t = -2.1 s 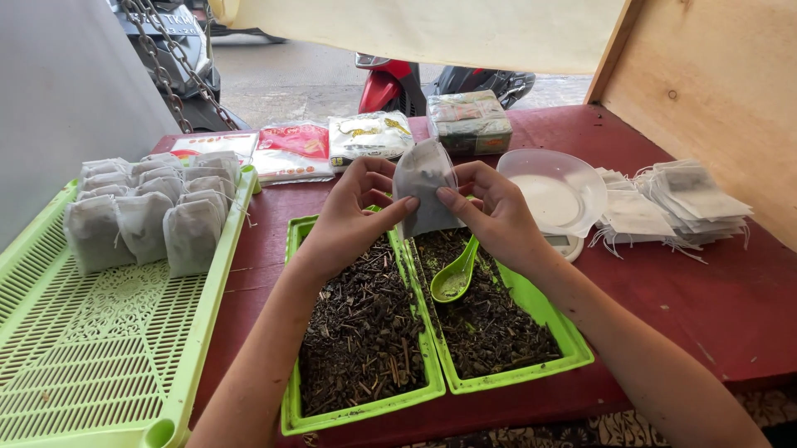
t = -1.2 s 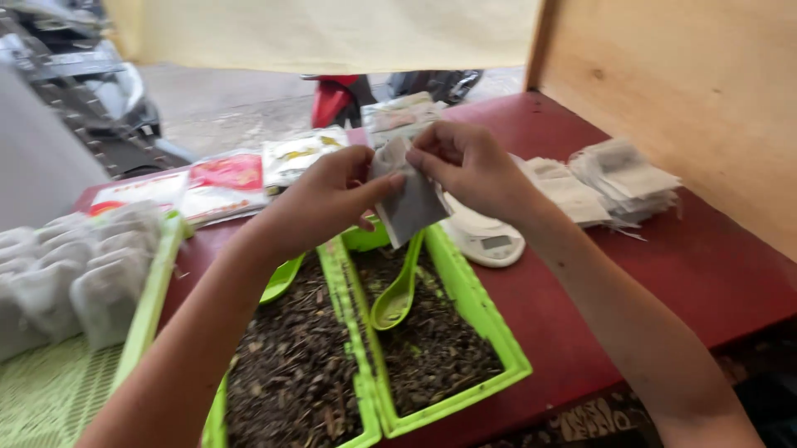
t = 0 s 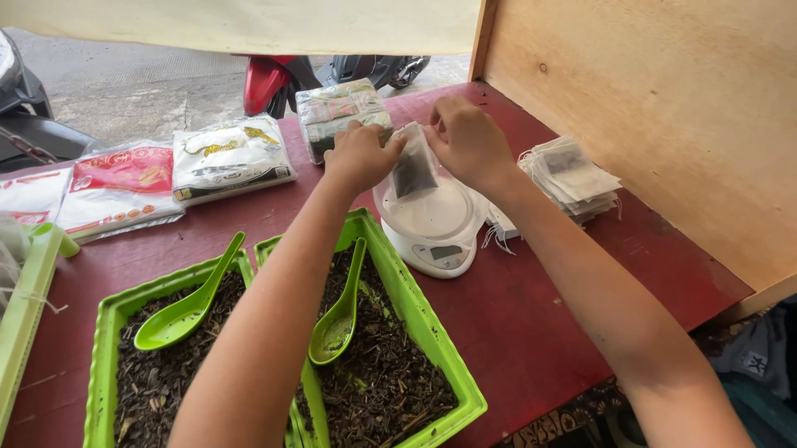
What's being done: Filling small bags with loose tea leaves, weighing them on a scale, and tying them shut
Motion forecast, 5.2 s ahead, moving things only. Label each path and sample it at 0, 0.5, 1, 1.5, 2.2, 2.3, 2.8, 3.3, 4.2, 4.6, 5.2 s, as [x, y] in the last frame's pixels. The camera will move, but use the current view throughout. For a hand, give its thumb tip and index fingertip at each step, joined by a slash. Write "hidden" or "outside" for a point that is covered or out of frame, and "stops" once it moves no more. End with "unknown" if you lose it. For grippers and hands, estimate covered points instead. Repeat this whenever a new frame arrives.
filled white drawstring tea bag: [412, 163] [417, 159] [417, 159] [417, 159] [417, 159] [416, 161] [417, 161] [420, 153] [417, 142] stops
left hand: [404, 134]/[386, 133] [360, 157]/[358, 170] [358, 176]/[353, 184] [347, 170]/[342, 189] [397, 158]/[379, 158] [405, 152]/[388, 150] [405, 137]/[393, 142] [405, 127]/[397, 141] [395, 116]/[388, 129] stops
right hand: [428, 131]/[435, 128] [472, 133]/[476, 143] [503, 273]/[483, 260] [477, 282]/[463, 267] [479, 230]/[485, 238] [468, 166]/[479, 182] [486, 148]/[491, 153] [478, 298]/[480, 275] [474, 289]/[464, 254] [478, 291]/[463, 256] [482, 290]/[464, 256]

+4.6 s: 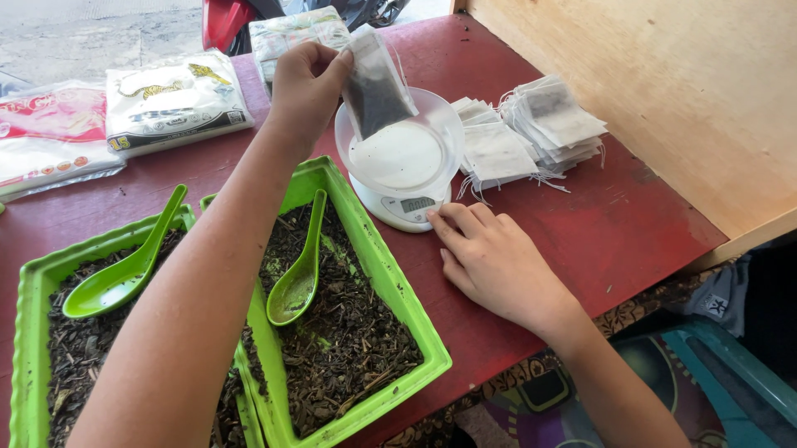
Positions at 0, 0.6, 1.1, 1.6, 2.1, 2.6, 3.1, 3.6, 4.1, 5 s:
filled white drawstring tea bag: [375, 85] [377, 90] [379, 89] [380, 88] [378, 87] [384, 90] [388, 78] [383, 80] [379, 98] [372, 111]
left hand: [349, 55]/[345, 70] [353, 56]/[348, 73] [355, 56]/[351, 69] [361, 53]/[357, 65] [359, 50]/[354, 69] [370, 54]/[364, 67] [376, 46]/[368, 56] [371, 44]/[365, 52] [366, 63]/[358, 73] [341, 55]/[330, 81]
right hand: [446, 252]/[430, 214] [450, 251]/[432, 215] [453, 247]/[432, 215] [451, 251]/[431, 218] [452, 253]/[433, 217] [451, 256]/[432, 220] [447, 114]/[451, 120] [394, 71]/[404, 80] [388, 80]/[393, 85] [398, 70]/[400, 75]

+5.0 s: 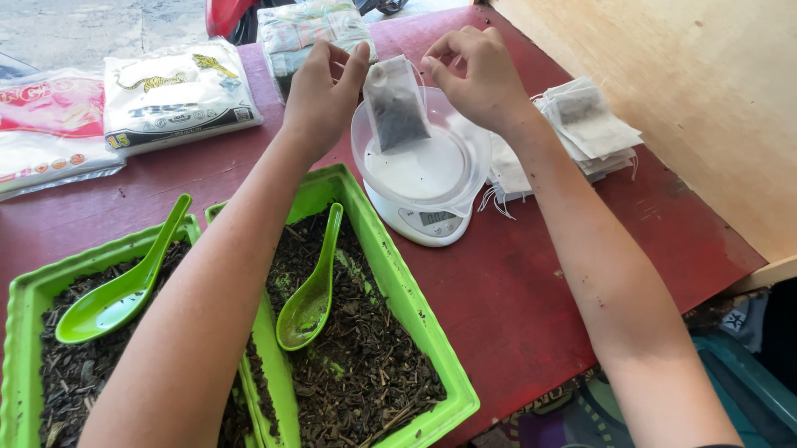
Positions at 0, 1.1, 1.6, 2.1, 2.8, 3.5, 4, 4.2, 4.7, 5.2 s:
filled white drawstring tea bag: [396, 106] [396, 106] [397, 107] [408, 120] [401, 81] [216, 246] [132, 285] [177, 266] [170, 214] [177, 204]
left hand: [367, 44]/[353, 72] [363, 50]/[359, 77] [380, 74]/[369, 75] [401, 90]/[391, 81] [410, 18]/[406, 10] [225, 198]/[216, 177] [114, 236]/[124, 206] [138, 223]/[160, 194] [173, 272]/[176, 198] [189, 254]/[219, 254]
right hand: [425, 62]/[427, 68] [419, 63]/[419, 73] [413, 80]/[409, 60] [412, 77]/[420, 72] [422, 12]/outside [264, 159]/[272, 156] [197, 237]/[192, 212] [224, 287]/[220, 269] [196, 250]/[189, 229] [211, 235]/[205, 224]

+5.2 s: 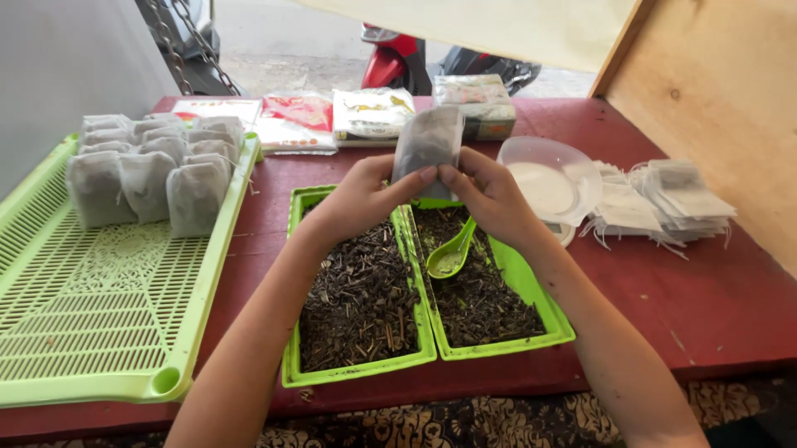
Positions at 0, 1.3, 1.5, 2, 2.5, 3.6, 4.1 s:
filled white drawstring tea bag: [428, 152] [427, 159] [424, 161] [417, 169] [418, 170] [414, 180] [413, 182]
left hand: [432, 174]/[430, 188] [415, 170]/[405, 180] [415, 176]/[410, 179] [409, 194]/[407, 186] [411, 195]/[409, 187] [403, 200]/[403, 189] [404, 204]/[402, 191]
right hand: [441, 170]/[430, 169] [426, 183]/[435, 202] [426, 183]/[431, 197] [425, 183]/[427, 201] [426, 185]/[426, 198] [435, 188]/[438, 188] [432, 190]/[435, 191]

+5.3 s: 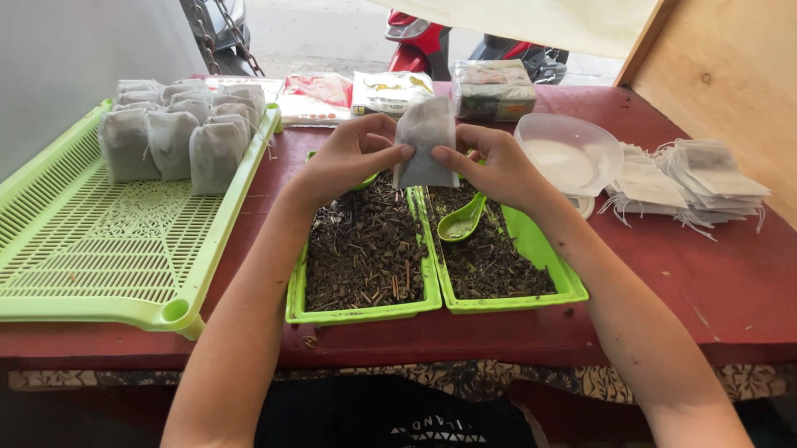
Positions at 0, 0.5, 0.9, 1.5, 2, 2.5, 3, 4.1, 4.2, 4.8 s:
filled white drawstring tea bag: [426, 143] [427, 142] [422, 147] [424, 147] [420, 148] [424, 154] [418, 158] [417, 168] [418, 167] [418, 161]
left hand: [413, 154]/[415, 145] [420, 160]/[420, 155] [416, 157]/[416, 154] [420, 161]/[421, 156] [420, 163]/[423, 157] [415, 165]/[419, 162] [411, 158]/[411, 158] stops
right hand: [430, 149]/[439, 156] [432, 150]/[440, 156] [426, 158]/[427, 159] [431, 167]/[429, 167] [427, 168]/[425, 161] [434, 149]/[430, 156] [429, 156]/[423, 157] [424, 160]/[425, 163] [425, 158]/[424, 164] [432, 149]/[428, 158]

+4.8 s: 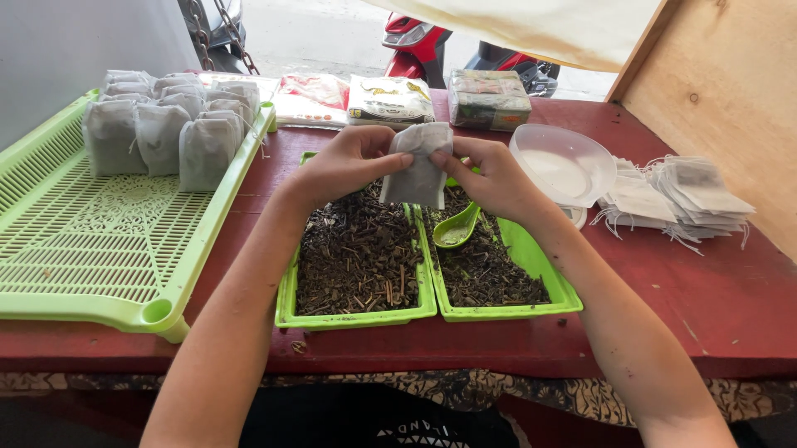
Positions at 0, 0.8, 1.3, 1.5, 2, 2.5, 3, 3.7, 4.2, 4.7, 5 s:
filled white drawstring tea bag: [417, 165] [421, 150] [417, 139] [419, 138] [415, 132] [421, 126] [317, 27] [157, 141] [166, 149] [174, 154] [164, 156]
left hand: [407, 161]/[408, 163] [417, 173]/[418, 165] [416, 162]/[418, 152] [419, 163]/[420, 154] [414, 155]/[417, 146] [405, 151]/[407, 146] [334, 72]/[335, 74] [140, 144]/[149, 142] [136, 156]/[147, 151] [143, 156]/[141, 150] [134, 161]/[134, 157]
right hand: [431, 154]/[427, 163] [439, 143]/[435, 153] [419, 176]/[421, 168] [421, 174]/[421, 169] [427, 171]/[435, 175] [437, 163]/[419, 150] [327, 76]/[344, 59] [165, 130]/[188, 118] [168, 116]/[187, 126] [173, 116]/[186, 115] [179, 109]/[183, 110]

